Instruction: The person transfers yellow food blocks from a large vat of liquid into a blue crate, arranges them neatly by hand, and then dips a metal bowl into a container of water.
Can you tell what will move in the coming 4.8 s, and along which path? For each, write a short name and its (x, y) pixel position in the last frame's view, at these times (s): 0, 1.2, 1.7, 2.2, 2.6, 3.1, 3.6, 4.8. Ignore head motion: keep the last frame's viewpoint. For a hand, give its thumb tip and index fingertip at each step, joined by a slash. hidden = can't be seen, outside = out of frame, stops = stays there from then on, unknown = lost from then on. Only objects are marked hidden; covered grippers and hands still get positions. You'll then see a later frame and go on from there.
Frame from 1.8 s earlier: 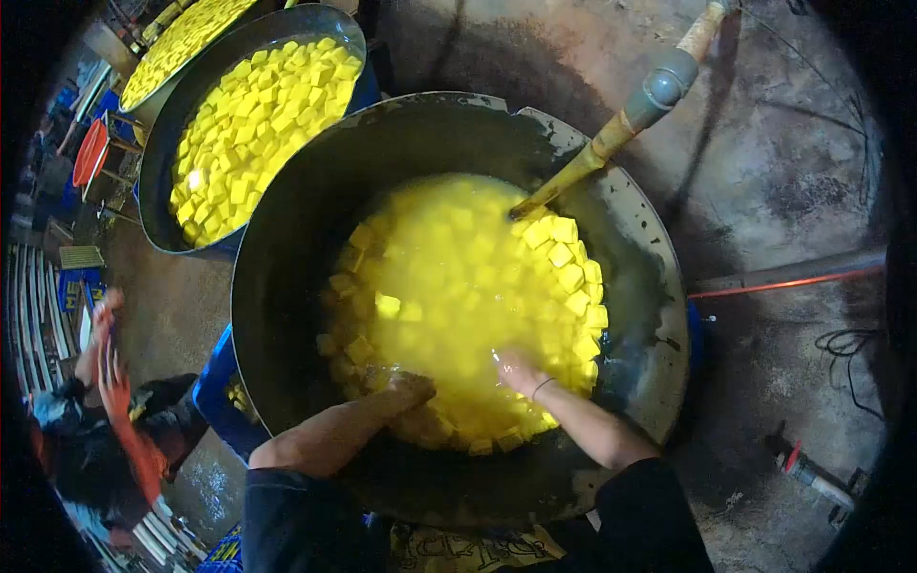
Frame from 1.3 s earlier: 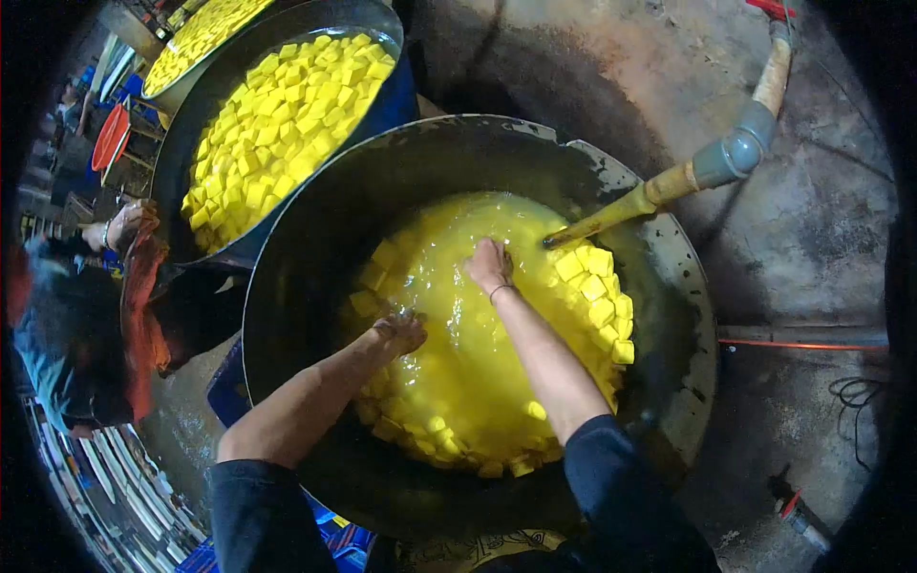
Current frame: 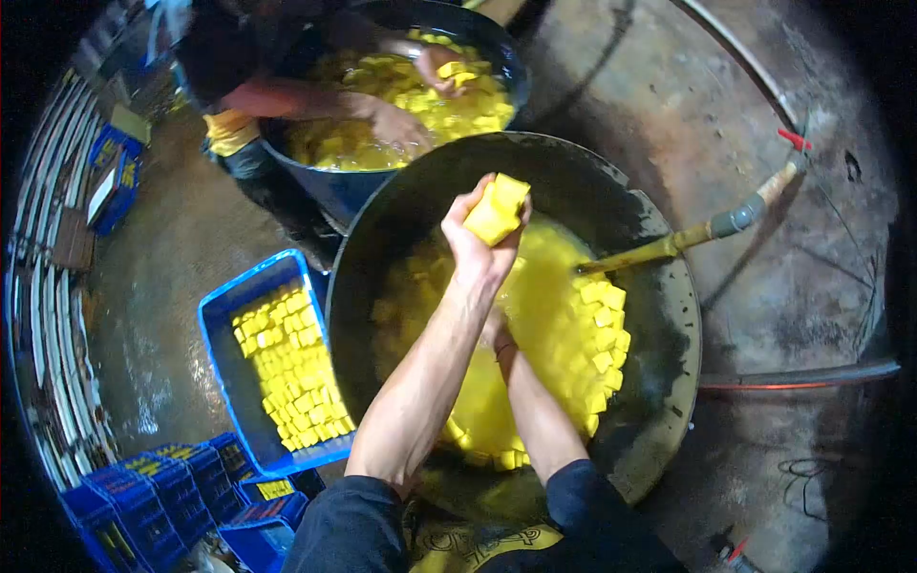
stack of yellow tofu blocks: (496, 209) (258, 373) (266, 379) hidden hidden hidden hidden hidden
left hand: (474, 193)/(490, 181) (259, 379)/(268, 373) (275, 403)/(261, 392) (421, 329)/(423, 297) (475, 357)/(477, 348) (524, 296)/(523, 290) (519, 297)/(524, 281) (305, 193)/(321, 155)
right hand: (477, 300)/(485, 298) (232, 372)/(246, 372) (261, 362)/(273, 356) (450, 406)/(458, 386) (532, 407)/(526, 399) (556, 281)/(564, 293) (546, 290)/(546, 283) (455, 354)/(454, 345)

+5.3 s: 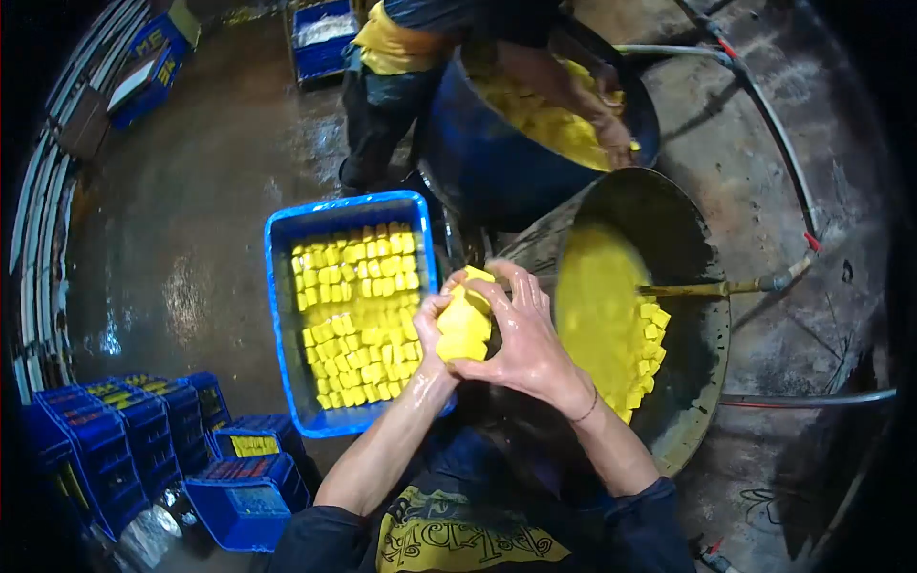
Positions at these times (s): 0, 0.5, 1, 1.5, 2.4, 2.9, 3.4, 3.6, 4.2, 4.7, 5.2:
stack of yellow tofu blocks: (464, 318) (378, 299) (383, 314) hidden hidden hidden hidden hidden hidden hidden hidden
stack of yellow tofu blocks: hidden hidden hidden hidden hidden (589, 275) (620, 300) (626, 295) (612, 192) (416, 342) (318, 314)
left hand: (442, 296)/(465, 274) (391, 330)/(388, 317) (392, 352)/(387, 333) (644, 320)/(644, 307) (591, 289)/(590, 283) (591, 284)/(592, 274) (608, 281)/(616, 283) (619, 281)/(630, 281) (607, 171)/(618, 149) (399, 310)/(424, 296) (336, 331)/(332, 318)
right hand: (463, 365)/(471, 291) (369, 296)/(385, 290) (391, 303)/(400, 301) (636, 354)/(636, 347) (628, 296)/(623, 303) (617, 275)/(615, 269) (628, 298)/(632, 292) (633, 293)/(633, 281) (594, 341)/(589, 327) (408, 380)/(411, 312) (303, 320)/(328, 310)

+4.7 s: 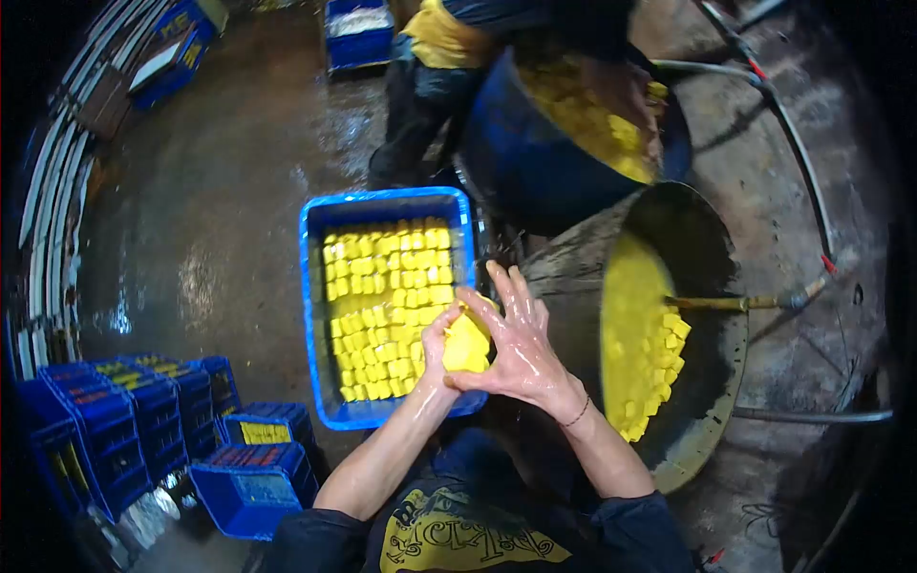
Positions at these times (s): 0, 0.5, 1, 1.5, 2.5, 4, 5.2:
stack of yellow tofu blocks: (467, 338) (351, 305) (361, 291) hidden hidden hidden hidden
stack of yellow tofu blocks: hidden hidden hidden hidden hidden (705, 233) (427, 376)
left hand: (449, 305)/(473, 292) (368, 323)/(364, 310) (366, 332)/(346, 313) (691, 324)/(701, 310) (585, 330)/(587, 322) (698, 212)/(704, 202) (417, 361)/(414, 370)
right hand: (460, 376)/(469, 307) (337, 310)/(362, 301) (373, 297)/(388, 284) (674, 370)/(676, 360) (627, 295)/(627, 293) (589, 366)/(592, 354) (417, 382)/(434, 375)

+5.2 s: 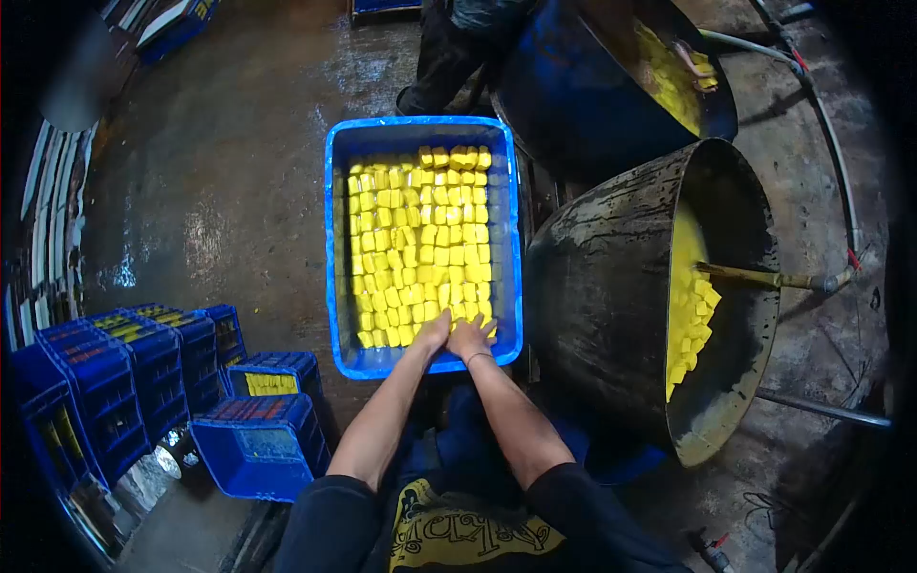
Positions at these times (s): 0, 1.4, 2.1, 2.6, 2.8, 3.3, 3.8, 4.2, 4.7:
stack of yellow tofu blocks: hidden hidden (682, 261) (694, 266) (707, 254) (754, 173) (589, 239) (435, 340) (398, 334)
left hand: (447, 303)/(441, 314) (636, 301)/(634, 295) (673, 243)/(674, 243) (686, 254)/(691, 251) (704, 235)/(713, 230) (751, 147)/(759, 132) (580, 216)/(581, 188) (391, 299)/(444, 296) (380, 306)/(374, 322)
right hand: (445, 328)/(463, 321) (671, 274)/(673, 270) (696, 273)/(691, 266) (707, 259)/(707, 254) (696, 288)/(695, 281) (641, 343)/(640, 327) (666, 368)/(676, 337) (424, 354)/(417, 318) (396, 324)/(404, 322)

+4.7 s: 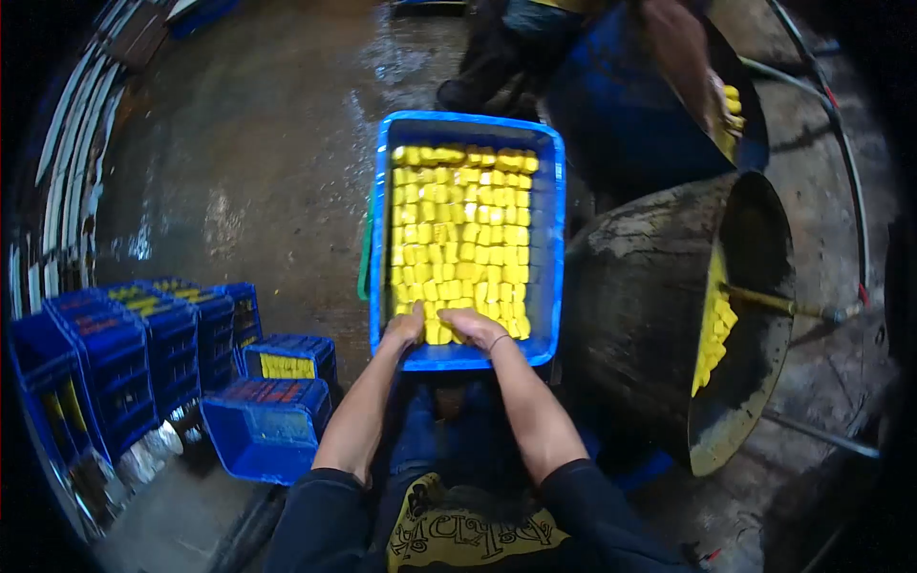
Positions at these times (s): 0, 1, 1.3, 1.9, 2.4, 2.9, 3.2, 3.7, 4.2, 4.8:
stack of yellow tofu blocks: hidden hidden hidden (700, 271) (716, 295) (788, 239) (767, 205) (602, 297) (488, 312) hidden
left hand: (420, 300)/(410, 315) (612, 321)/(617, 314) (678, 294)/(675, 291) (703, 279)/(703, 279) (709, 279)/(713, 283) (788, 222)/(792, 213) (767, 187)/(773, 160) (573, 248)/(603, 237) (477, 281)/(472, 299) (774, 276)/(778, 253)
right hand: (435, 319)/(440, 317) (653, 370)/(653, 360) (699, 311)/(699, 298) (716, 297)/(711, 290) (725, 291)/(726, 285) (683, 319)/(674, 315) (721, 325)/(718, 309) (604, 333)/(613, 259) (478, 307)/(499, 295) (759, 355)/(762, 340)

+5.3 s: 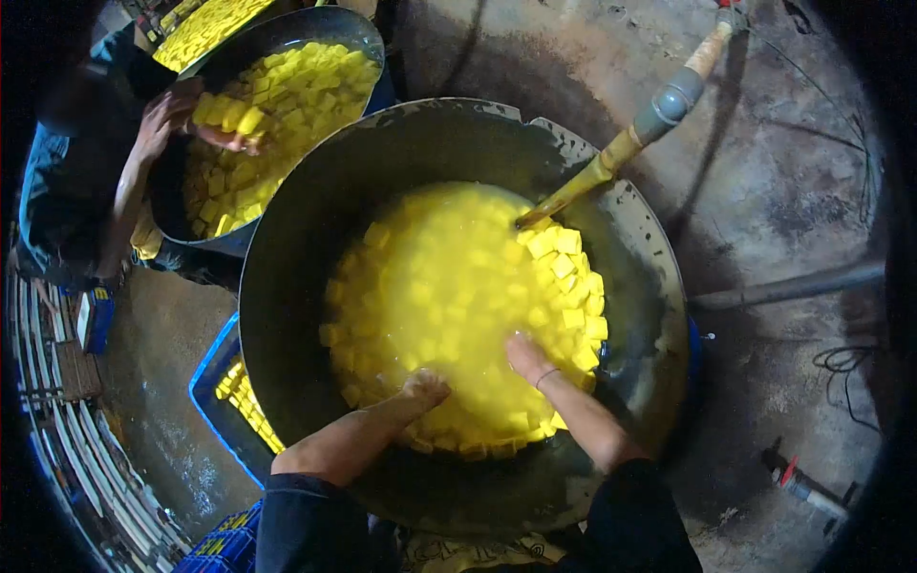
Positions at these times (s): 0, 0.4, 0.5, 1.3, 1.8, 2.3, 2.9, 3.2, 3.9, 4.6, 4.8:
stack of yellow tofu blocks: hidden hidden hidden (469, 265) (385, 213) (217, 407) (271, 482) (308, 477) hidden hidden hidden
left hand: (433, 384)/(429, 386) (408, 296)/(408, 289) (404, 280)/(408, 277) (454, 266)/(471, 260) (357, 202)/(365, 167) (199, 411)/(191, 376) (247, 475)/(270, 460) (293, 464)/(299, 459) (256, 400)/(251, 389) (461, 333)/(462, 320) (452, 319)/(454, 305)
right hand: (511, 354)/(507, 345) (493, 271)/(493, 261) (488, 265)/(487, 255) (457, 274)/(475, 250) (499, 315)/(503, 304) (250, 512)/(236, 487) (258, 492)/(266, 481) (293, 474)/(303, 464) (348, 491)/(342, 463) (486, 329)/(488, 321) (458, 249)/(466, 250)

